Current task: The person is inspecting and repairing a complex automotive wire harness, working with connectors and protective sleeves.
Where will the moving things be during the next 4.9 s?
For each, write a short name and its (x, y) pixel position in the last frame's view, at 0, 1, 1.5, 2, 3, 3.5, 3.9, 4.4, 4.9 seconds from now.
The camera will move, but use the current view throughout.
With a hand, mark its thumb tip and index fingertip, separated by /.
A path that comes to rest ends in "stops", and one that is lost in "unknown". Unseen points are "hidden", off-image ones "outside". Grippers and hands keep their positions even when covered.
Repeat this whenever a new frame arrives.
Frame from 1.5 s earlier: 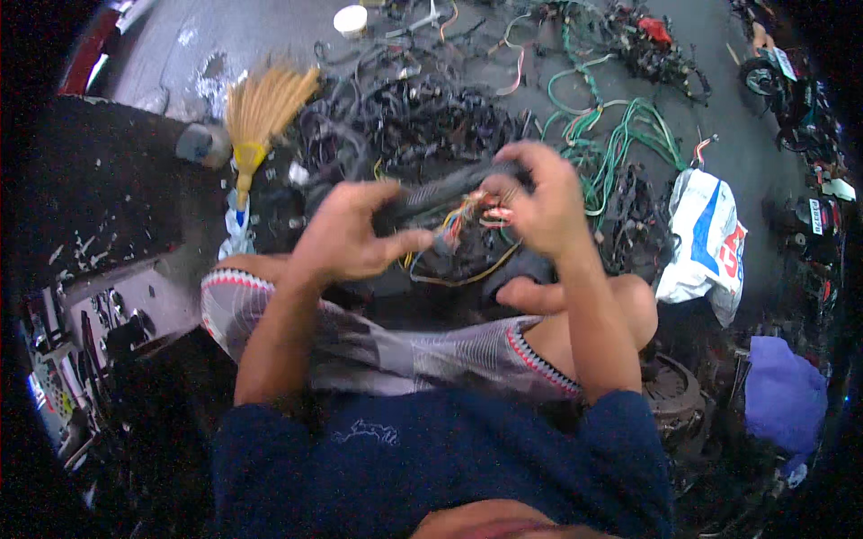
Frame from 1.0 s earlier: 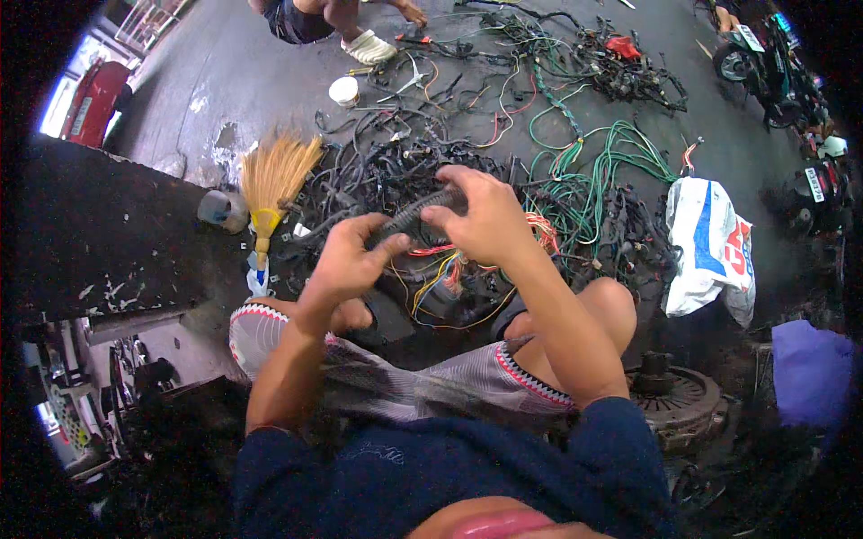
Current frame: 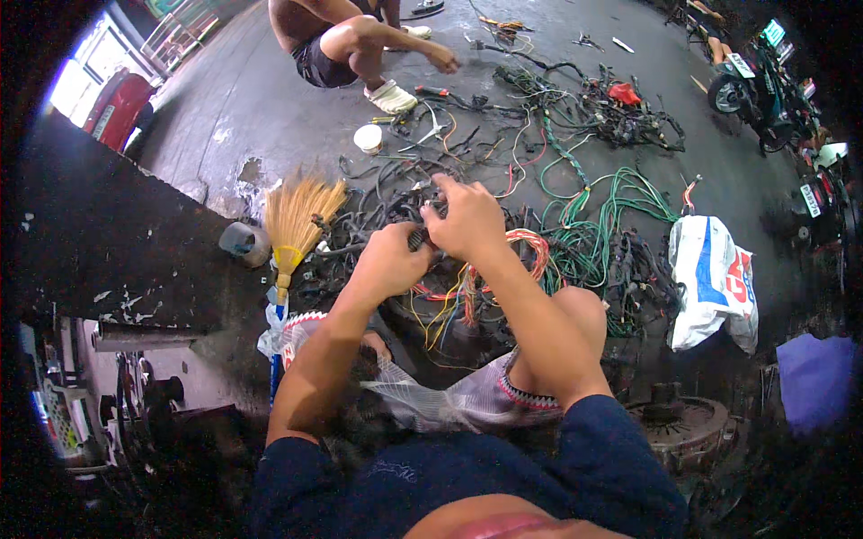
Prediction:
wire harness with black corrugated sleeve: (429, 226) (451, 238) (455, 230) (447, 229) (459, 243) (443, 246) (432, 235) (421, 233) (438, 249)
red and black utility knife: (431, 92) (431, 92) (434, 89) (434, 120) (468, 210) (447, 203) (430, 218) (441, 253) (452, 263)
left hand: (429, 243)/(416, 239) (428, 260)/(416, 254) (442, 253)/(427, 252) (437, 251)/(421, 247) (452, 265)/(435, 257) (442, 269)/(423, 260) (420, 264)/(404, 254) (407, 267)/(395, 246) (414, 279)/(410, 256)
right hand: (430, 210)/(441, 177) (563, 149)/(578, 134) (466, 91)/(473, 99) (477, 121)/(468, 119) (461, 197)/(473, 188) (461, 215)/(462, 179) (477, 222)/(467, 201) (496, 272)/(480, 238) (500, 271)/(490, 250)

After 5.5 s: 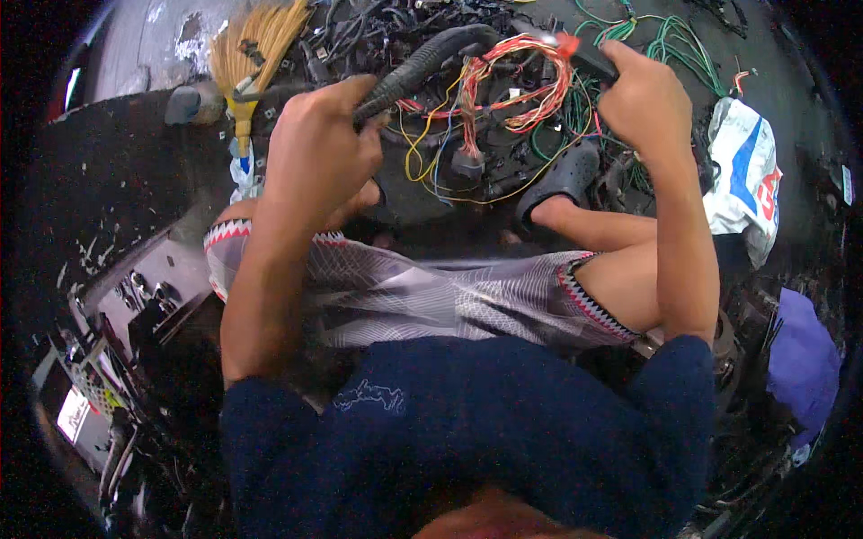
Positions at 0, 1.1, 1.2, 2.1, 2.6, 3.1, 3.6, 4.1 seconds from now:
wire harness with black corrugated sleeve: (431, 57) (408, 49) (427, 57) (465, 68) (456, 71) (448, 67) (429, 37) (468, 53)
red and black utility knife: (585, 57) (630, 17) (548, 44) (551, 51) (528, 49) (491, 51) (525, 57) (531, 62)
left hand: (377, 117)/(372, 87) (384, 105)/(360, 76) (409, 103)/(385, 79) (424, 76)/(436, 96) (421, 79)/(433, 94) (402, 74)/(424, 103) (362, 34)/(410, 56) (409, 37)/(445, 28)
right hand: (622, 76)/(610, 49) (586, 42)/(600, 36) (516, 67)/(527, 66) (481, 76)/(503, 63) (474, 90)/(486, 71) (459, 84)/(461, 61) (507, 85)/(519, 76) (491, 71)/(487, 33)

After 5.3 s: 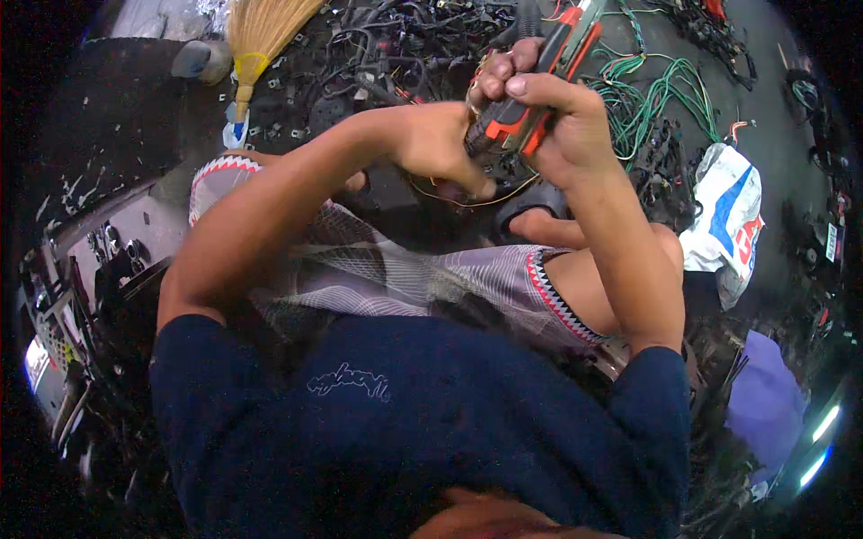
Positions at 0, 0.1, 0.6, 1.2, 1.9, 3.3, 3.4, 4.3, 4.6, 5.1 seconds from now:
wire harness with black corrugated sleeve: (488, 101) (497, 62) (433, 49) (438, 56) (438, 58) (473, 79) (474, 77) (457, 55) (460, 57) (445, 64)
red and black utility knife: (546, 74) (575, 61) (500, 97) (494, 81) (519, 75) (543, 64) (546, 61) (514, 104) (513, 99) (646, 43)
left hand: (492, 180)/(473, 162) (462, 122)/(443, 112) (408, 104)/(386, 97) (401, 114)/(382, 107) (414, 119)/(393, 119) (430, 72)/(426, 82) (430, 74)/(424, 81) (446, 107)/(421, 79) (450, 114)/(428, 82) (427, 127)/(405, 108)
right hand: (522, 87)/(522, 63) (540, 69)/(543, 46) (537, 112)/(525, 82) (518, 83)/(524, 76) (532, 92)/(532, 60) (484, 64)/(515, 45) (485, 64)/(516, 46) (564, 124)/(543, 90) (560, 121)/(545, 87) (620, 60)/(635, 55)

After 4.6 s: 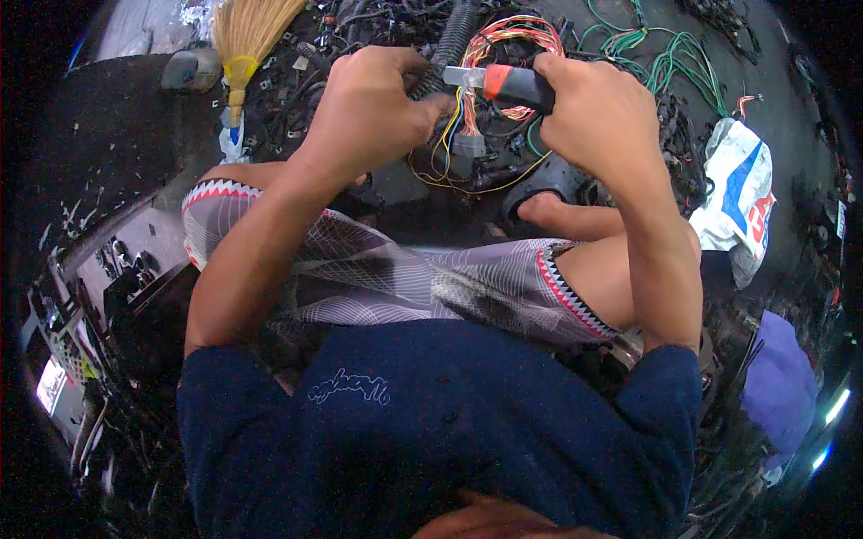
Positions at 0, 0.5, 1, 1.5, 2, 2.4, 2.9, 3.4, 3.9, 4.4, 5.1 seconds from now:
wire harness with black corrugated sleeve: (453, 43) (437, 52) (462, 70) (456, 80) (458, 78) (457, 75) (452, 75) (456, 75) (444, 89) (457, 64) (418, 33)
red and black utility knife: (515, 85) (653, 20) (502, 58) (498, 67) (501, 65) (498, 67) (500, 65) (506, 68) (482, 58) (504, 40) (527, 28)
left hand: (448, 105)/(422, 72) (423, 122)/(398, 103) (445, 104)/(432, 90) (431, 93)/(421, 86) (436, 102)/(423, 92) (436, 83)/(424, 83) (420, 63)/(424, 75) (430, 59)/(428, 69) (424, 85)/(435, 93) (448, 133)/(426, 101) (378, 35)/(423, 43)
right hand: (567, 107)/(549, 70) (627, 38)/(643, 32) (461, 59)/(461, 68) (452, 86)/(456, 75) (452, 81)/(453, 67) (449, 82)/(453, 71) (474, 82)/(459, 62) (462, 78)/(464, 65) (465, 119)/(446, 71) (487, 88)/(478, 49) (530, 54)/(527, 24)

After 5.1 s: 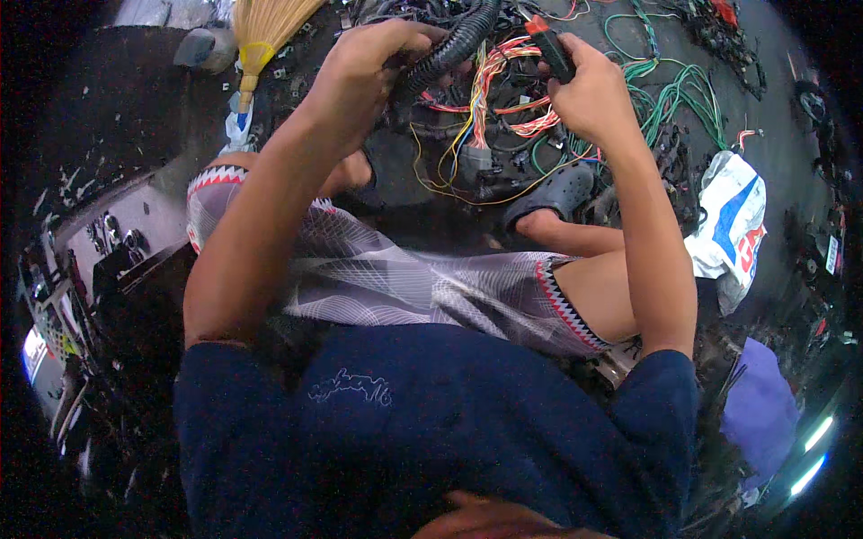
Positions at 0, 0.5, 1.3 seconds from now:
wire harness with black corrugated sleeve: (458, 43) (481, 48) (477, 59)
red and black utility knife: (552, 51) (552, 63) (534, 77)
left hand: (421, 39)/(460, 53) (486, 85)/(454, 46) (481, 103)/(473, 31)
right hand: (552, 76)/(552, 47) (528, 88)/(540, 60) (502, 131)/(509, 79)

